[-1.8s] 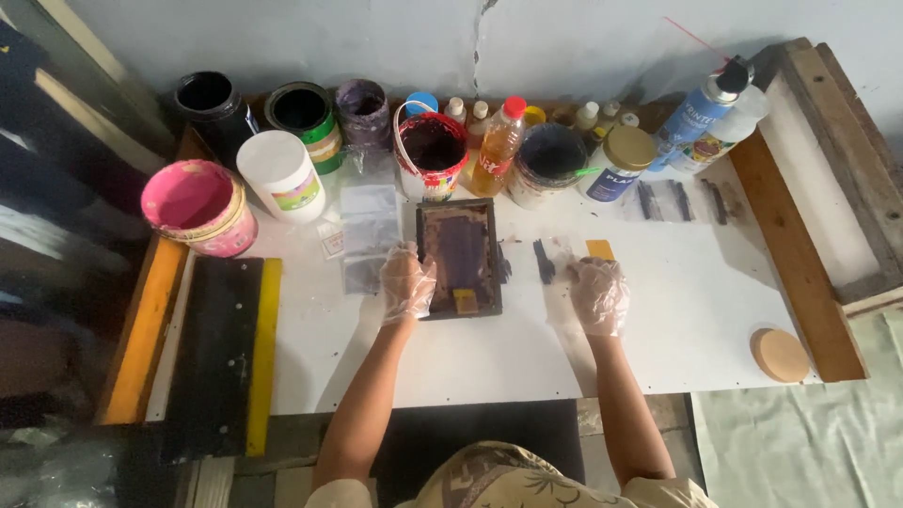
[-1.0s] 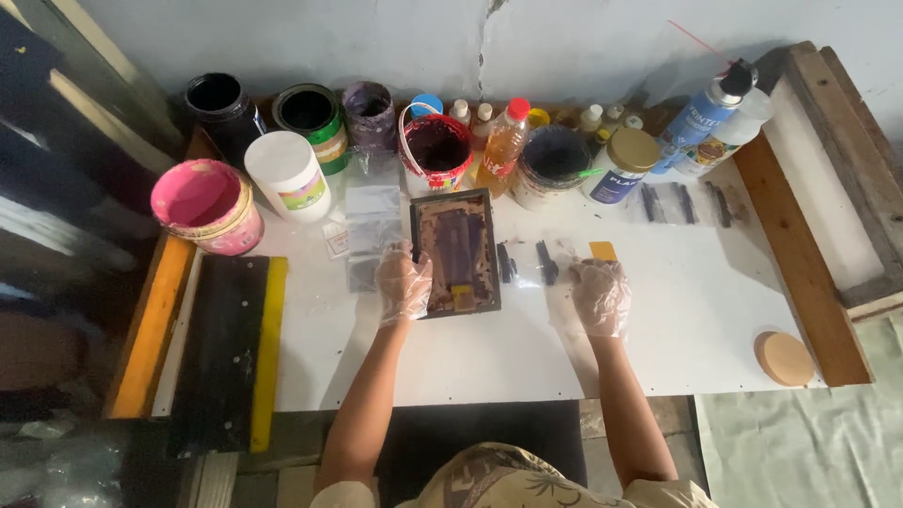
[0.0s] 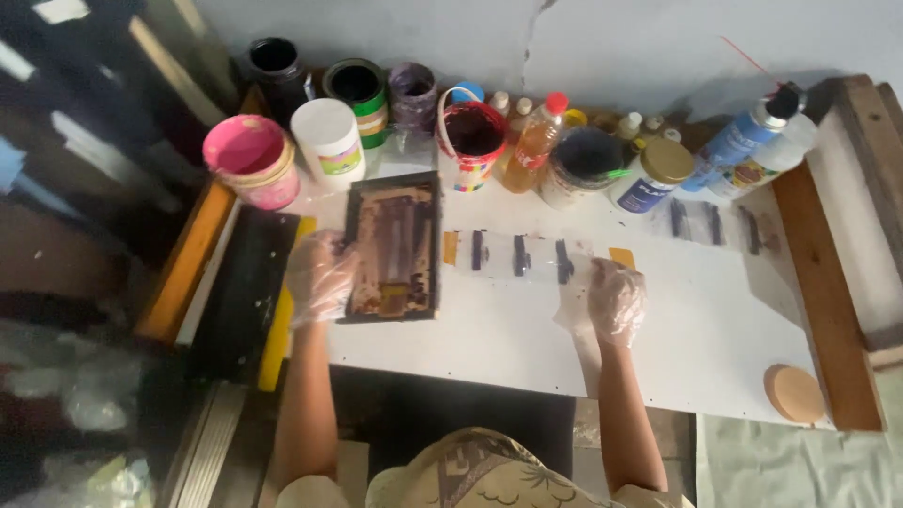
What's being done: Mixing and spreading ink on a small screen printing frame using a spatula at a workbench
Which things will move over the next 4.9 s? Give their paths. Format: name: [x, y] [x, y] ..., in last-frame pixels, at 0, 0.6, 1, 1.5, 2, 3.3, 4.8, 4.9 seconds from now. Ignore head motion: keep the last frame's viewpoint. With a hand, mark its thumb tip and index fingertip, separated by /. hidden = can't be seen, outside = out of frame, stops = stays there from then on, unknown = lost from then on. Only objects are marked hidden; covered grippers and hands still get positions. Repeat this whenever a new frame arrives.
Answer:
small wooden screen printing frame: [391, 248] [288, 300] [291, 306] stops
left hand: [353, 246]/[339, 235] [246, 290]/[232, 282] [238, 301]/[236, 297] [256, 291]/[223, 286] [450, 256]/[446, 260] [461, 233]/[451, 223] [458, 226]/[453, 222] [458, 224]/[454, 222]
right hand: [597, 264]/[596, 265] [602, 265]/[599, 260] [594, 273]/[595, 263] [606, 270]/[608, 266] [608, 266]/[610, 265] [588, 234]/[596, 231] [578, 232]/[586, 232] [575, 228]/[581, 231]

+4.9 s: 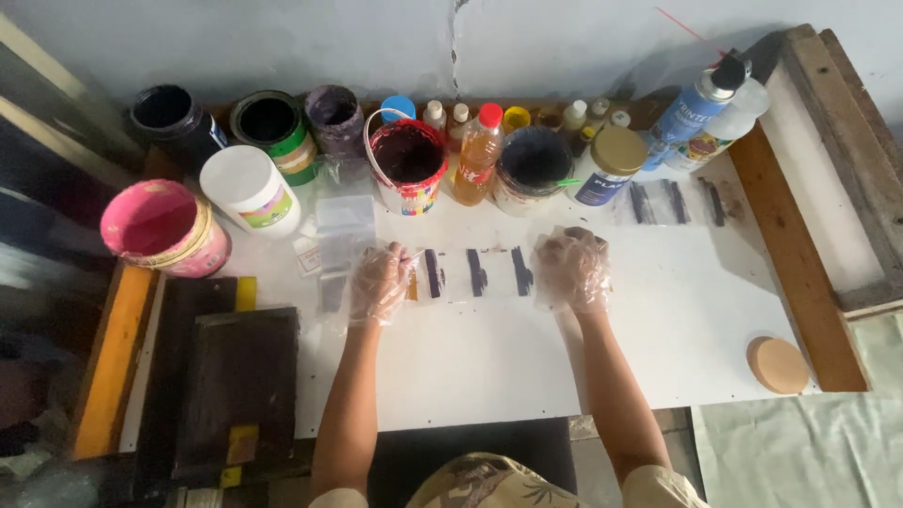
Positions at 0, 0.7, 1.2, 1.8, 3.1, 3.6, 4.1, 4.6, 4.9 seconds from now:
clear plastic strip with three dark ink stripes: [477, 272] [505, 262] [647, 255] [695, 203] [688, 194] [678, 195] stops
left hand: [409, 261]/[404, 260] [434, 254]/[429, 253] [582, 234]/[577, 224] [651, 193]/[646, 189] [682, 185]/[673, 187] [626, 215]/[622, 225] [646, 212]/[641, 211] [657, 271]/[666, 269] [552, 291]/[548, 283]
right hand: [534, 249]/[540, 248] [589, 244]/[588, 242] [743, 241]/[742, 240] [775, 173]/[784, 172] [763, 165]/[759, 169] [762, 163]/[765, 163] [780, 157]/[791, 158] [801, 205]/[782, 203] [606, 265]/[594, 265]

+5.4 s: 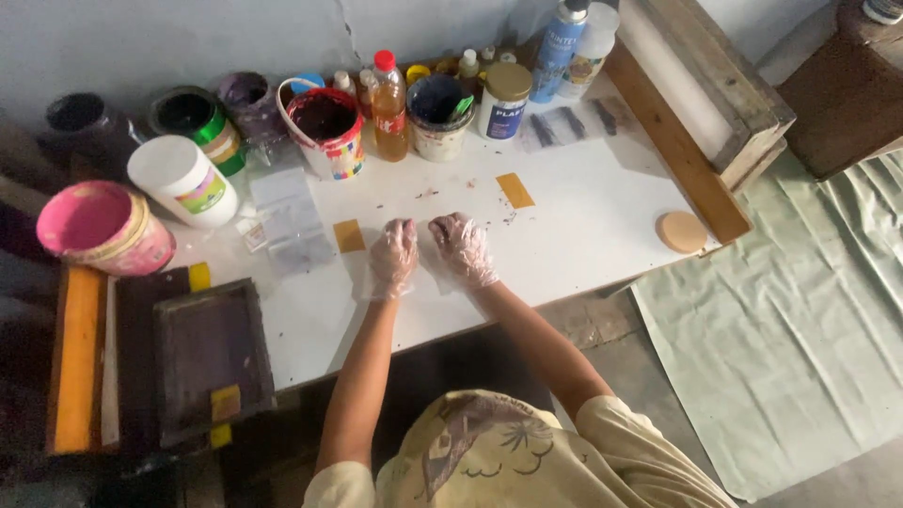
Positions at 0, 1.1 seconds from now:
left hand: [412, 223]/[408, 229] [347, 224]/[357, 235]
right hand: [428, 227]/[432, 228] [469, 215]/[462, 234]

